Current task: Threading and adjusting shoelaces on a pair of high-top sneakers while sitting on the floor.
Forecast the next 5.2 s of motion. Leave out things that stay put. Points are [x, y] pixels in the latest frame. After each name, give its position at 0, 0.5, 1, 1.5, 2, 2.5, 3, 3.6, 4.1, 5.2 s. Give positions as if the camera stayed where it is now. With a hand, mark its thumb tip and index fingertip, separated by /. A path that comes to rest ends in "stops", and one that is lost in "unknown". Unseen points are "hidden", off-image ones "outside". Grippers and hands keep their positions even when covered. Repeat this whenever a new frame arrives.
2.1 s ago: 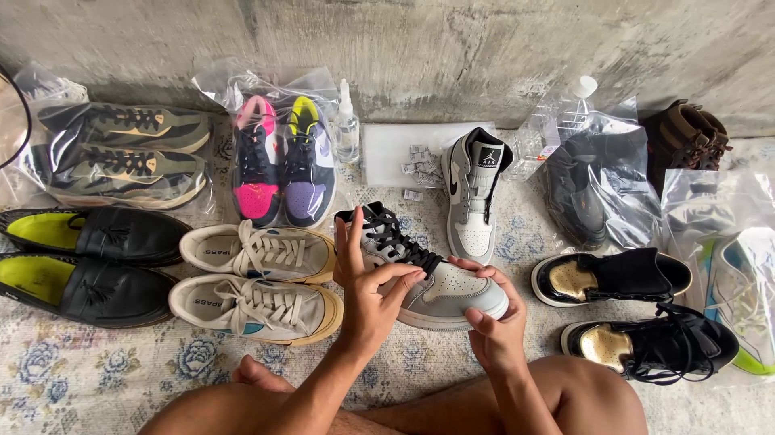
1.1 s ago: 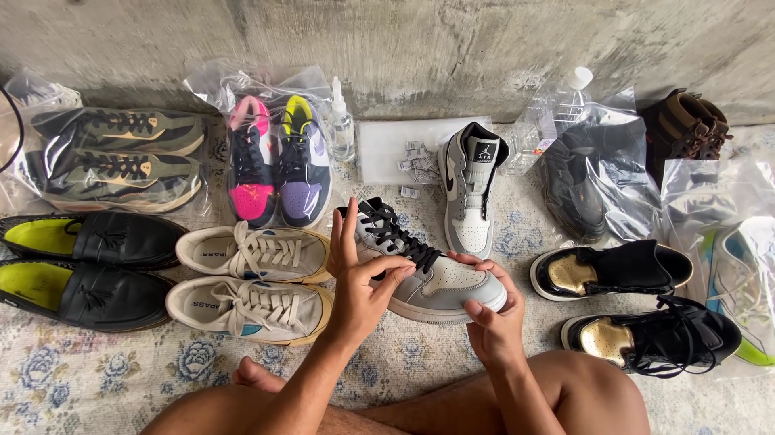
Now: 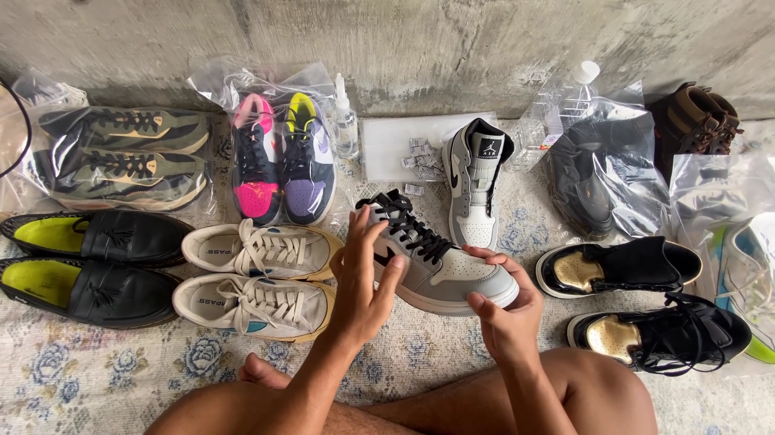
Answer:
grey and white high-top sneaker with black laces: [430, 262] [436, 275] [398, 280] [367, 278] [362, 278] [370, 289] [363, 278] [396, 281] [409, 283] [417, 265]
black shoelace: [413, 231] [412, 243] [402, 241] [387, 240] [385, 245] [394, 257] [383, 246] [413, 254] [418, 254] [433, 245]
left hand: [400, 258]/[388, 221] [461, 368]/[461, 282] [363, 278]/[398, 266] [305, 241]/[342, 250] [296, 252]/[311, 255] [316, 266]/[336, 263] [268, 250]/[273, 247] [329, 255]/[335, 245] [362, 259]/[345, 242] [439, 280]/[420, 228]
right hand: [472, 302]/[488, 264] [450, 320]/[474, 273] [392, 330]/[411, 274] [376, 345]/[400, 271] [366, 332]/[388, 267] [401, 302]/[414, 257] [420, 282]/[434, 255] [445, 308]/[451, 276] [475, 294]/[462, 277] [471, 301]/[437, 281]

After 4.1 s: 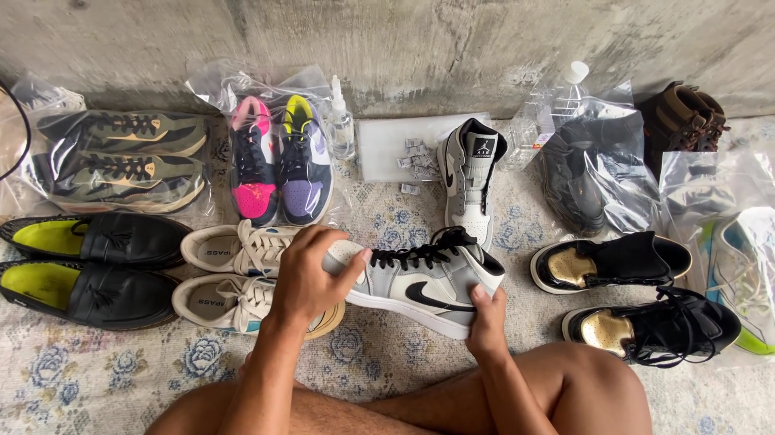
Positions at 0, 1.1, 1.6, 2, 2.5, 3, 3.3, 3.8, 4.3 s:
grey and white high-top sneaker with black laces: [412, 280] [417, 263] [408, 257] [400, 268] [400, 268] [403, 270] [405, 275] [406, 284] [406, 289]
black shoelace: [420, 251] [434, 243] [420, 249] [422, 271] [418, 273] [422, 271] [420, 278] [423, 277] [412, 267]
left hand: [365, 255]/[349, 239] [441, 276]/[422, 226] [425, 290]/[413, 243] [404, 288]/[408, 280] [402, 288]/[393, 299] [394, 295]/[396, 266] [395, 295]/[400, 278] [428, 296]/[413, 288] [408, 271]/[412, 279]
right hand: [476, 291]/[463, 275] [472, 298]/[439, 279] [426, 316]/[432, 264] [413, 316]/[424, 273] [411, 309]/[422, 284] [428, 290]/[431, 281] [429, 295]/[433, 286] [420, 327]/[416, 283] [412, 293]/[407, 288]

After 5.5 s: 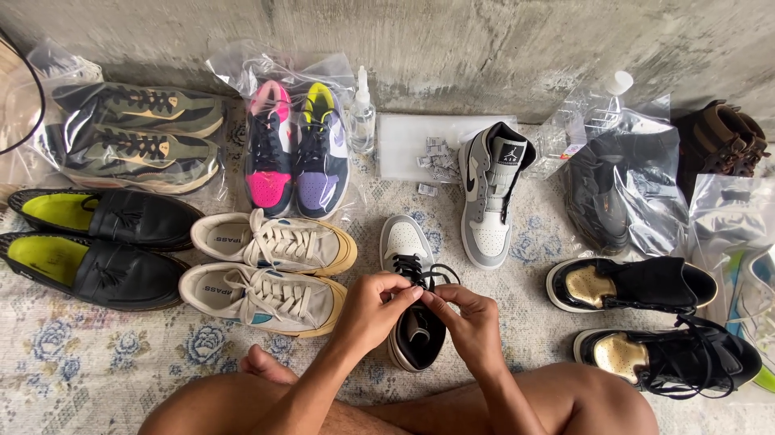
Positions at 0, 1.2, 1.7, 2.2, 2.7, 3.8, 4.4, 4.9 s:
black shoelace: [418, 278] [499, 312] [498, 301] [443, 257] [412, 269] [414, 294] [410, 274] [416, 276]
left hand: [417, 294]/[418, 295] [518, 227]/[525, 260] [526, 197]/[536, 212] [433, 117]/[406, 114] [412, 302]/[399, 288] [373, 259]/[373, 265] [417, 262]/[414, 265] [423, 274]/[423, 286]
right hand: [426, 299]/[424, 299] [526, 225]/[509, 232] [535, 187]/[516, 193] [481, 144]/[492, 125] [427, 303]/[432, 287] [482, 258]/[475, 260] [410, 292]/[405, 289] [415, 293]/[411, 293]

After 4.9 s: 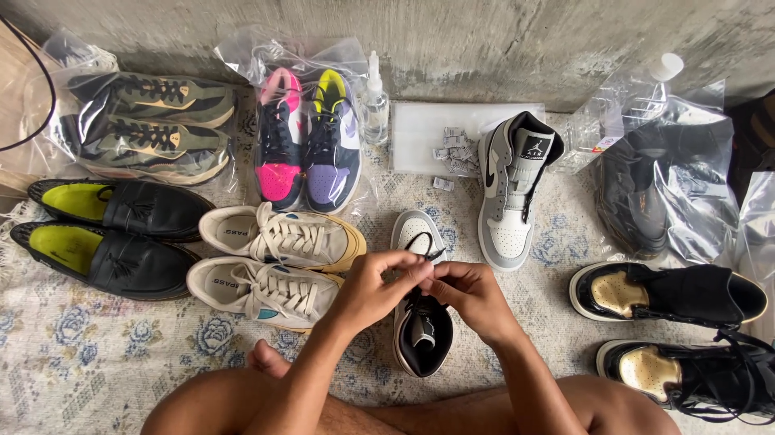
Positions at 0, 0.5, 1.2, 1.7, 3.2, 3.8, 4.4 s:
left hand: [430, 268]/[431, 280] [417, 292]/[422, 296] [429, 293]/[419, 290] [433, 287]/[439, 267] [362, 237]/[360, 214] [430, 320]/[409, 309] [424, 300]/[417, 300]
right hand: [422, 286]/[418, 285] [426, 281]/[426, 276] [434, 281]/[432, 276] [424, 283]/[434, 275] [453, 276]/[447, 279] [436, 318]/[429, 277] [432, 301]/[430, 302]

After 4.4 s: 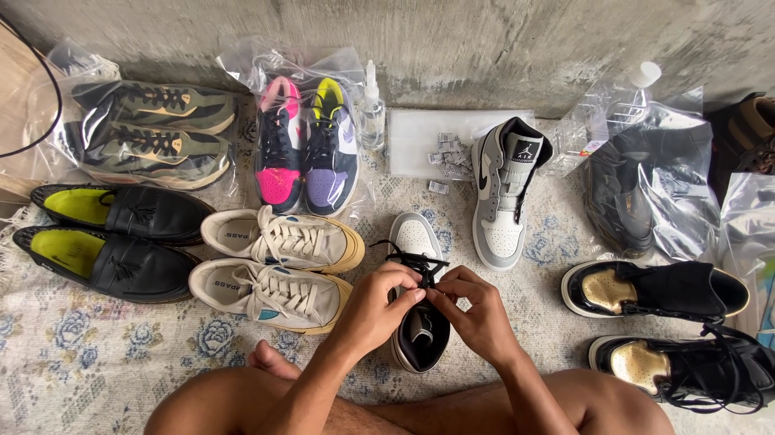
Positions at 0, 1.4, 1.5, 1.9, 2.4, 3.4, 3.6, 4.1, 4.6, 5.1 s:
black shoelace: [423, 272] [431, 283] [433, 284] [434, 296] [422, 299] [421, 296] [420, 296] [418, 287] [421, 274] [431, 283]
left hand: [421, 298]/[415, 298] [430, 292]/[432, 294] [428, 293]/[431, 295] [412, 283]/[421, 280] [237, 205]/[246, 198] [203, 224]/[209, 219] [207, 221]/[213, 215] [390, 238]/[393, 236] [433, 283]/[408, 258] [446, 291]/[444, 272]
right hand: [429, 298]/[427, 300] [433, 303]/[430, 297] [439, 301]/[434, 296] [482, 292]/[479, 283] [606, 247]/[599, 242] [657, 273]/[655, 266] [656, 266]/[653, 260] [463, 261]/[458, 256] [434, 287]/[421, 288] [457, 280]/[442, 279]

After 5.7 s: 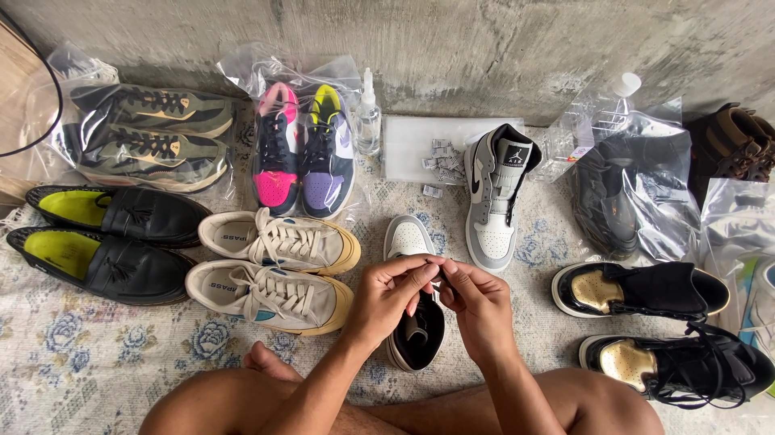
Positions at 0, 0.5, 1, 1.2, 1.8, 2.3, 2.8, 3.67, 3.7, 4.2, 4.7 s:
black shoelace: [434, 280] [448, 283] [437, 275] [436, 274] [421, 259] [417, 273] [416, 291] [419, 287] stops
left hand: [433, 274]/[443, 261] [439, 322]/[445, 300] [433, 286]/[433, 284] [427, 279]/[424, 277] [378, 231]/[369, 222] [283, 214]/[267, 210] [260, 229]/[242, 212] [414, 305]/[411, 306] [415, 305]/[410, 307] [407, 302]/[398, 309] [409, 296]/[405, 304]
right hand: [452, 270]/[436, 266] [477, 261]/[463, 258] [465, 270]/[452, 273] [461, 274]/[448, 273] [487, 246]/[470, 253] [562, 249]/[555, 244] [585, 259]/[578, 254] [436, 300]/[432, 302] [436, 298]/[432, 301] [438, 297]/[435, 301] [440, 301]/[431, 295]

